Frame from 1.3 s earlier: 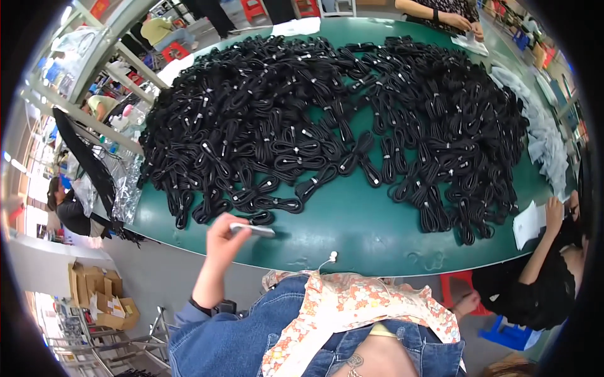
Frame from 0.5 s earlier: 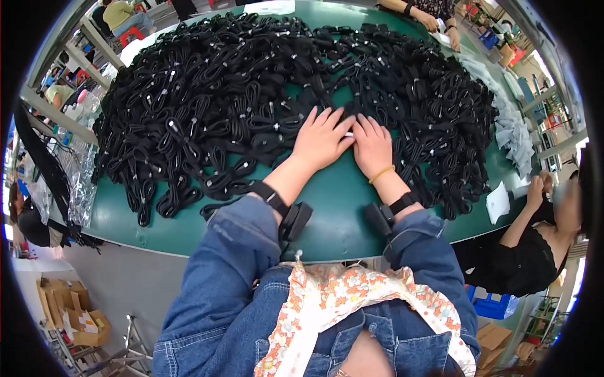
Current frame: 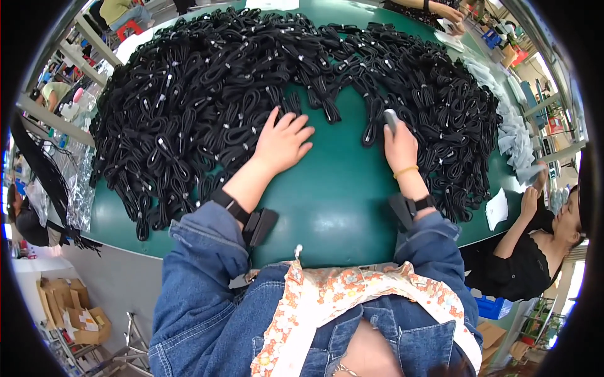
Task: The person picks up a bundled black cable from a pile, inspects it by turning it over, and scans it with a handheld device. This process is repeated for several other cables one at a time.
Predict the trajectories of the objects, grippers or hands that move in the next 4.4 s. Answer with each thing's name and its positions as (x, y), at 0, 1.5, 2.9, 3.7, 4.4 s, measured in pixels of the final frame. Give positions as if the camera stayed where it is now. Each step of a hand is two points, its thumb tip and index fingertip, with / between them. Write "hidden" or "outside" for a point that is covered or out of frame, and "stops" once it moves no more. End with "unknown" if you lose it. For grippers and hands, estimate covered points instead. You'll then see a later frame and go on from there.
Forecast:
small grey handheld device: (391, 120) (315, 70) (403, 125) (396, 170) (395, 185)
bundled black cable: hidden hidden (346, 131) (348, 177) (345, 178)
left hand: (310, 145)/(312, 130) (319, 146)/(320, 132) (323, 139)/(328, 129) (341, 197)/(325, 156) (341, 190)/(328, 158)
right hand: (390, 125)/(397, 125) (316, 79)/(323, 75) (395, 139)/(393, 142) (378, 179)/(369, 159) (368, 198)/(373, 168)

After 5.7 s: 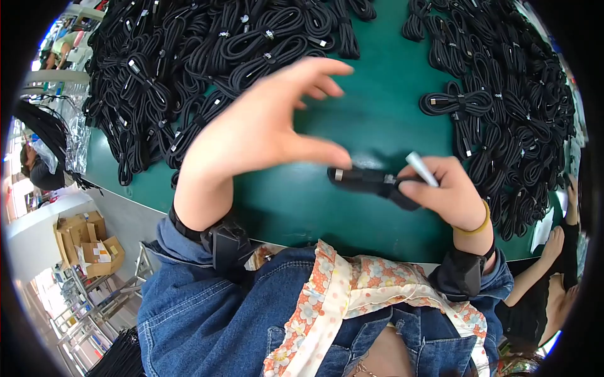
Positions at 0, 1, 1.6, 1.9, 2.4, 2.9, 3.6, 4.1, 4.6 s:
small grey handheld device: (422, 170) (472, 165) (466, 184) (468, 155) (417, 186) (489, 148) (465, 161) (426, 175) (503, 140)
bundled black cable: hidden (391, 123) (396, 129) (410, 141) (368, 211) hidden hidden hidden hidden
bundled black cable: (267, 58) (267, 58) (267, 58) (267, 58) (267, 58) (293, 77) (380, 136) (378, 191) hidden
bundled black cable: (264, 35) (264, 35) (264, 35) (264, 35) (264, 35) (264, 35) (264, 35) (264, 35) (272, 45)
left hand: (335, 149)/(348, 69) (382, 153)/(375, 91) (384, 147)/(374, 108) (364, 97)/(365, 136) (295, 65)/(277, 50) (284, 92)/(286, 61) (382, 162)/(382, 117) (322, 108)/(322, 49) (263, 69)/(260, 37)
right hand: (405, 188)/(403, 186) (441, 171)/(441, 122) (426, 189)/(444, 127) (450, 167)/(435, 171) (407, 198)/(405, 201) (490, 142)/(467, 121) (446, 180)/(427, 143) (406, 194)/(401, 185) (508, 125)/(484, 101)

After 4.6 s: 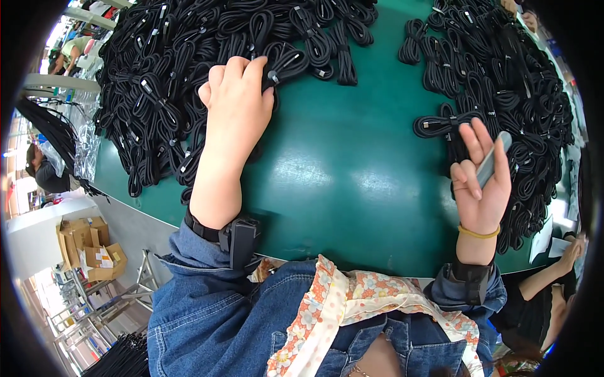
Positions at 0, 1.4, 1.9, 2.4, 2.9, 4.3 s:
small grey handheld device: (493, 158) (458, 176) (419, 190) (480, 163) (458, 175) (404, 209)
bundled black cable: (276, 72) (391, 160) (364, 200) hidden hidden hidden
bundled black cable: hidden (284, 87) (284, 87) (296, 97) (383, 159) (364, 231)
left hand: (267, 94)/(264, 64) (363, 163)/(355, 154) (326, 110)/(314, 109) (307, 127)/(294, 97) (313, 149)/(345, 119) (277, 80)/(251, 68)
right hand: (498, 144)/(475, 122) (454, 166)/(427, 155) (403, 204)/(400, 198) (485, 151)/(467, 127) (456, 173)/(435, 142) (392, 233)/(394, 222)

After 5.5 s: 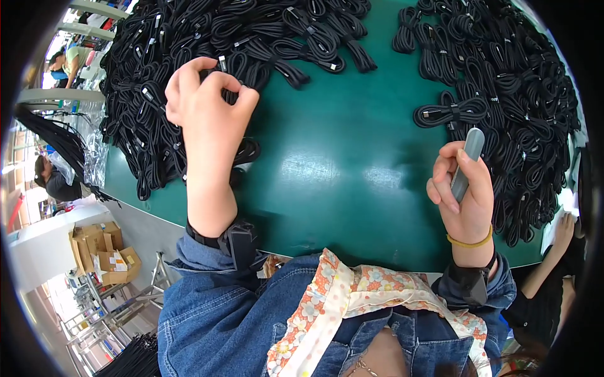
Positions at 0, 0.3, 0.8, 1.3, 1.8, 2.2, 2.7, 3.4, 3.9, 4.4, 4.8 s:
small grey handheld device: (467, 162) (465, 162) (453, 166) (470, 174) (463, 173) (453, 166) (492, 153) (468, 170) (469, 168) (454, 165) (429, 186)
bundled black cable: (255, 83) (255, 95) (362, 147) (395, 176) (389, 170) (384, 176) (486, 79) hidden hidden hidden hidden
bundled black cable: hidden hidden (235, 88) (235, 88) (235, 88) (235, 88) (235, 88) (383, 190) (386, 177) (382, 182) (373, 194)
left hand: (248, 95)/(237, 92) (257, 112)/(241, 106) (324, 154)/(333, 136) (371, 197)/(360, 131) (368, 182)/(357, 168) (348, 131)/(349, 179) (247, 102)/(213, 95) (356, 196)/(367, 167) (360, 192)/(357, 129) (338, 128)/(359, 170) (315, 119)/(329, 130)
right hand: (466, 153)/(446, 151) (462, 154)/(443, 154) (446, 167)/(422, 153) (465, 168)/(429, 148) (461, 165)/(430, 146) (434, 185)/(418, 168) (489, 144)/(464, 117) (461, 173)/(432, 140) (454, 190)/(438, 140) (437, 176)/(420, 158) (404, 209)/(404, 203)

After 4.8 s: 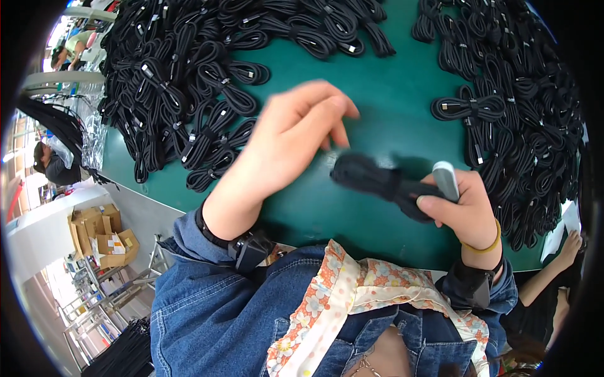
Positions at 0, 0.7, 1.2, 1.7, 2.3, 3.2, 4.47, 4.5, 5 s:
small grey handheld device: (445, 182) (500, 157) (456, 173) (474, 168) (481, 164) (422, 195) (457, 176) (456, 175) (481, 176)
bundled black cable: (226, 87) (247, 81) (395, 151) (409, 154) (405, 144) (377, 218) hidden hidden hidden
bundled black cable: hidden hidden (240, 88) (240, 88) (240, 88) (240, 88) (380, 132) (382, 134) (399, 146)
left hand: (331, 100)/(344, 114) (256, 84)/(262, 51) (364, 105)/(358, 119) (357, 105)/(365, 146) (358, 103)/(392, 132) (232, 56)/(236, 47) (362, 132)/(371, 108) (363, 134)/(372, 111) (378, 153)/(375, 109)
right hand: (418, 204)/(418, 197) (508, 146)/(481, 117) (449, 188)/(425, 152) (457, 183)/(436, 145) (452, 179)/(451, 136) (413, 212)/(417, 208) (440, 198)/(423, 148) (442, 195)/(422, 150) (443, 185)/(453, 136)

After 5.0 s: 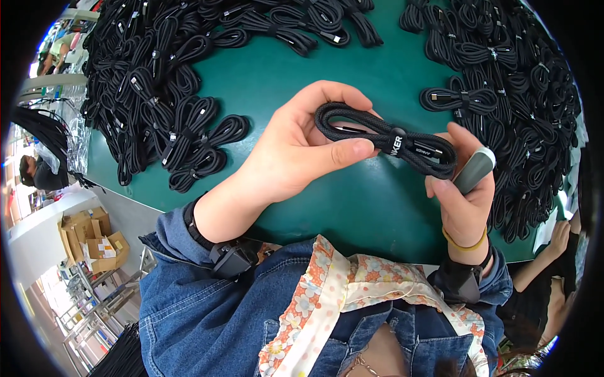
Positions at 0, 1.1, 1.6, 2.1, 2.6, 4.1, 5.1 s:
small grey handheld device: (474, 171) (509, 143) (482, 142) (474, 159) (480, 152) (443, 163) (467, 168)
bundled black cable: (149, 96) (149, 96) (150, 85) (416, 161) (400, 149) (390, 206) hidden
bundled black cable: (278, 31) (278, 31) (278, 31) (278, 31) (278, 31) (270, 31) (409, 132)
left hand: (366, 147)/(362, 101) (281, 86)/(269, 79) (164, 98)/(146, 93) (386, 172)/(411, 136) (391, 164)/(400, 117) (282, 62)/(297, 29) (352, 79)/(394, 99)
right hand: (434, 179)/(444, 129) (520, 129)/(505, 102) (487, 125)/(465, 119) (455, 162)/(436, 137) (463, 144)/(442, 129) (445, 179)/(435, 168) (459, 181)/(434, 136)

